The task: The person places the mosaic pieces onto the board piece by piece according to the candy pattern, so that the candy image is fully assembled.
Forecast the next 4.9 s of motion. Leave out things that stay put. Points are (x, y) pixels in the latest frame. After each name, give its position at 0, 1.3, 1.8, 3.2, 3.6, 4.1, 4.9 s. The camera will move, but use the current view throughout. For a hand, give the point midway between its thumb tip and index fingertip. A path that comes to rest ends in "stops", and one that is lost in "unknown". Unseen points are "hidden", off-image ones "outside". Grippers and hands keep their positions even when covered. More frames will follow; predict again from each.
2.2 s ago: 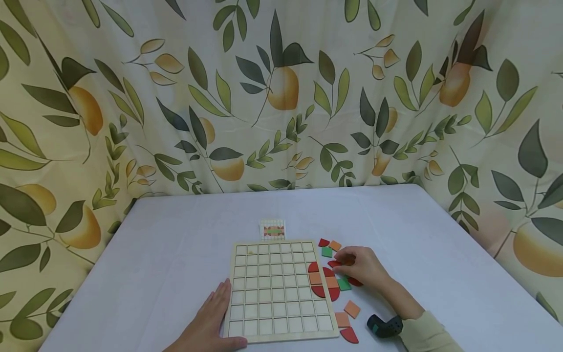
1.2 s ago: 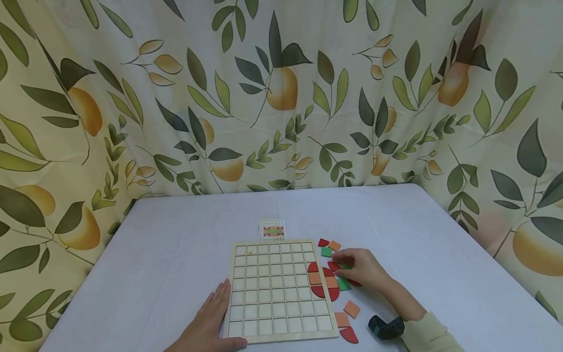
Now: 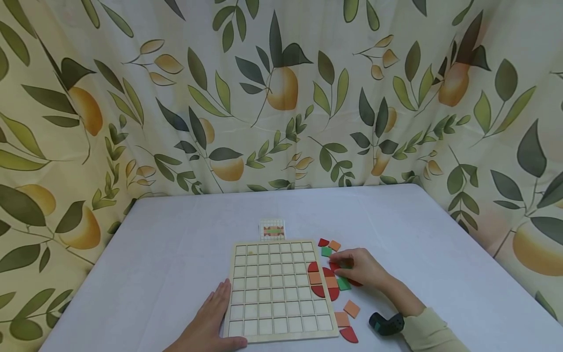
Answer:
red quarter-circle tile: (333, 265) (312, 263) (306, 263) (300, 267) stops
right hand: (340, 265) (317, 262) (312, 263) (308, 265) (307, 265) (307, 265) (332, 256)

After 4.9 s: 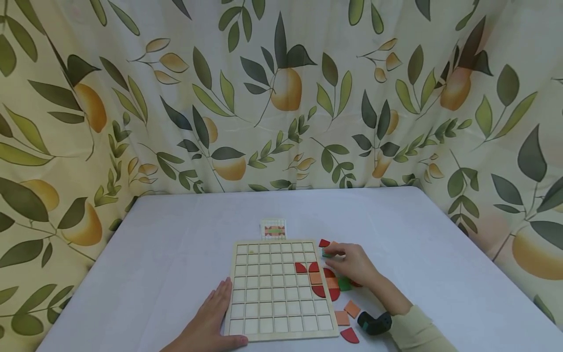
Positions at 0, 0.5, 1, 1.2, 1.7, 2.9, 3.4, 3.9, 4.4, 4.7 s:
green square tile: (325, 254) (326, 253) (327, 255) (328, 255) (330, 258) (329, 259) (321, 259) (311, 266) (306, 271) (305, 275)
right hand: (333, 256) (336, 251) (335, 253) (336, 255) (338, 257) (338, 257) (330, 259) (321, 266) (315, 272) (313, 273)

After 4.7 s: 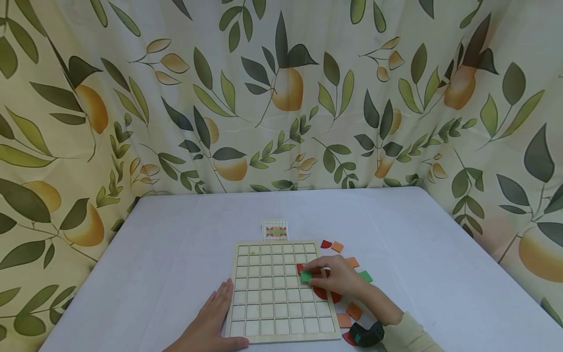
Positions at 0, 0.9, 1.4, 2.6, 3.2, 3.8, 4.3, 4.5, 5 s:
right hand: (315, 275) (314, 280) (314, 279) (323, 272) (337, 254) (335, 242) stops

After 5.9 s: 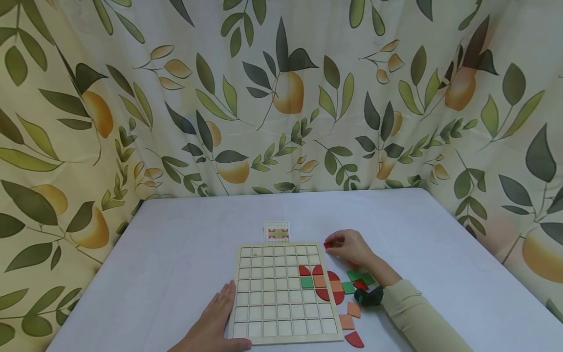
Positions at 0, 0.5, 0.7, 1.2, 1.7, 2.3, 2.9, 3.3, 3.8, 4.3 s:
red quarter-circle tile: (329, 245) (327, 244) (327, 245) (327, 246) (328, 247) (328, 249) (323, 262) (320, 276) (314, 291) (312, 293)
right hand: (335, 245) (337, 244) (336, 243) (336, 245) (334, 246) (333, 247) (328, 261) (325, 273) (319, 290) (318, 294)

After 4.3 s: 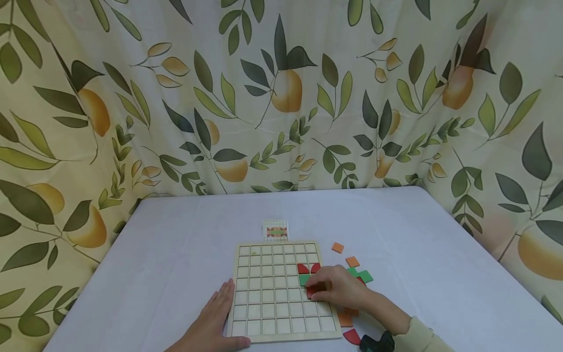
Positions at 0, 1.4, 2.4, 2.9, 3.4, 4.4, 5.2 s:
right hand: (317, 292) (313, 292) (325, 271) (338, 255) (344, 249) stops

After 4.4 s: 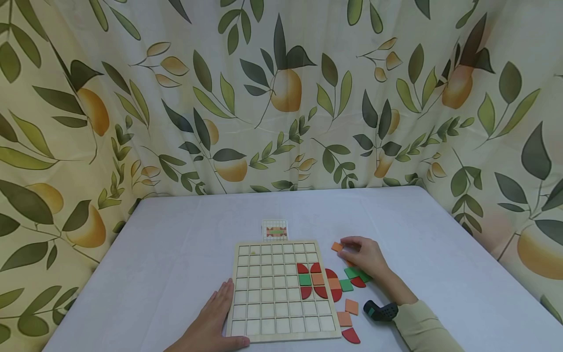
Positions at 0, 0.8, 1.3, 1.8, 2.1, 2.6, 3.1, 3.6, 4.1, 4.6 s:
orange square tile: (337, 247) (336, 247) (322, 248) (309, 251) (301, 254) (294, 259) (290, 264) stops
right hand: (349, 245) (345, 245) (331, 246) (318, 251) (309, 254) (302, 258) (299, 264) stops

